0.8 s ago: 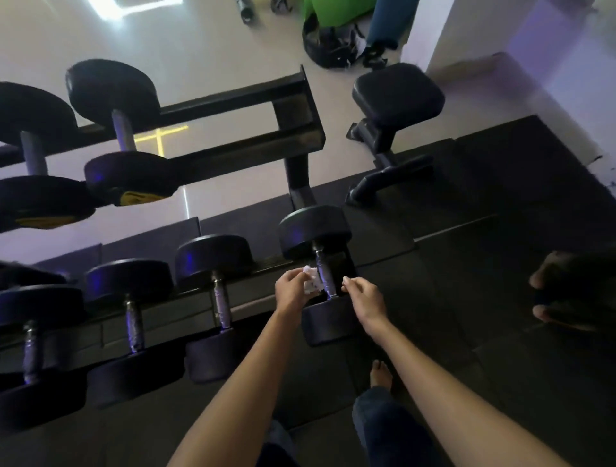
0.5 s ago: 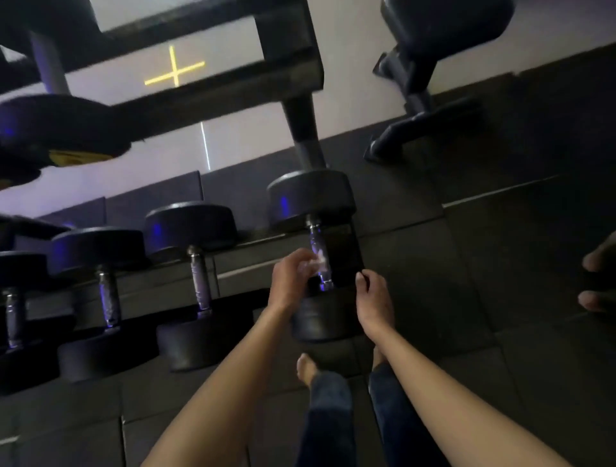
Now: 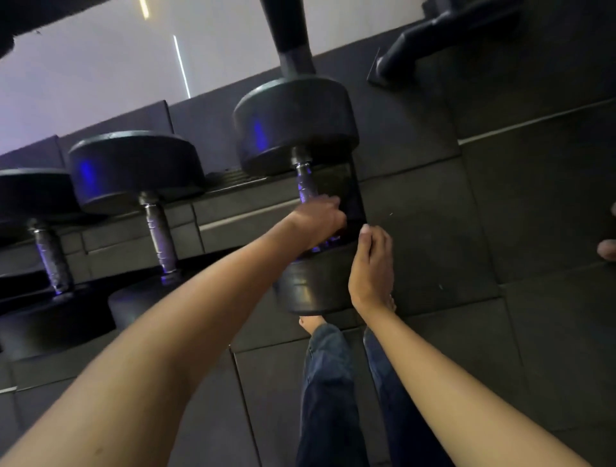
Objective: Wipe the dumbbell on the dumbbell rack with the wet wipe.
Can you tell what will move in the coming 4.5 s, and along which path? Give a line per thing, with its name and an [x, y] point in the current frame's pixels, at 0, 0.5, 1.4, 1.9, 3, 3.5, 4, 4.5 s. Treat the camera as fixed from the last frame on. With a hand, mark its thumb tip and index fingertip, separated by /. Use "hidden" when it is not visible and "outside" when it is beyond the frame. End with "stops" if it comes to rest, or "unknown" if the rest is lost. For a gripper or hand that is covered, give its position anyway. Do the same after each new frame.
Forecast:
white wet wipe: [301, 229] [304, 236] [309, 168] [310, 172] hidden hidden [306, 207] hidden
left hand: [334, 222]/[335, 223] [305, 245]/[303, 238] [306, 175]/[308, 167] [306, 175]/[306, 169] [324, 212]/[322, 210] [323, 208]/[324, 204] [313, 209]/[311, 206] [297, 184]/[312, 181]

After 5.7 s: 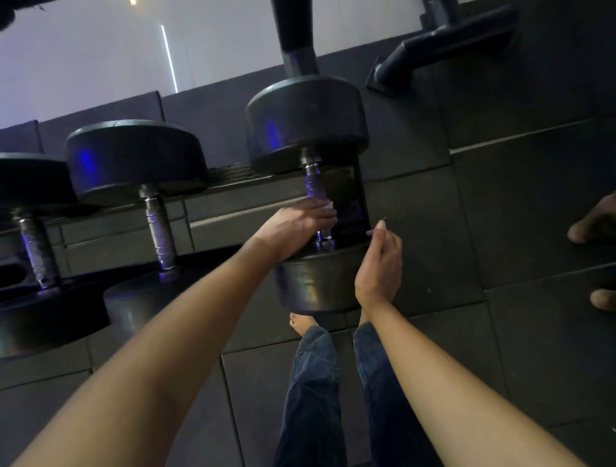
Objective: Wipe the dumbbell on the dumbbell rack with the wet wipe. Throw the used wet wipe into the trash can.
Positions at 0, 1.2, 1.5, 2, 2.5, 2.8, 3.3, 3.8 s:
white wet wipe: [328, 207] outside outside outside outside outside outside outside

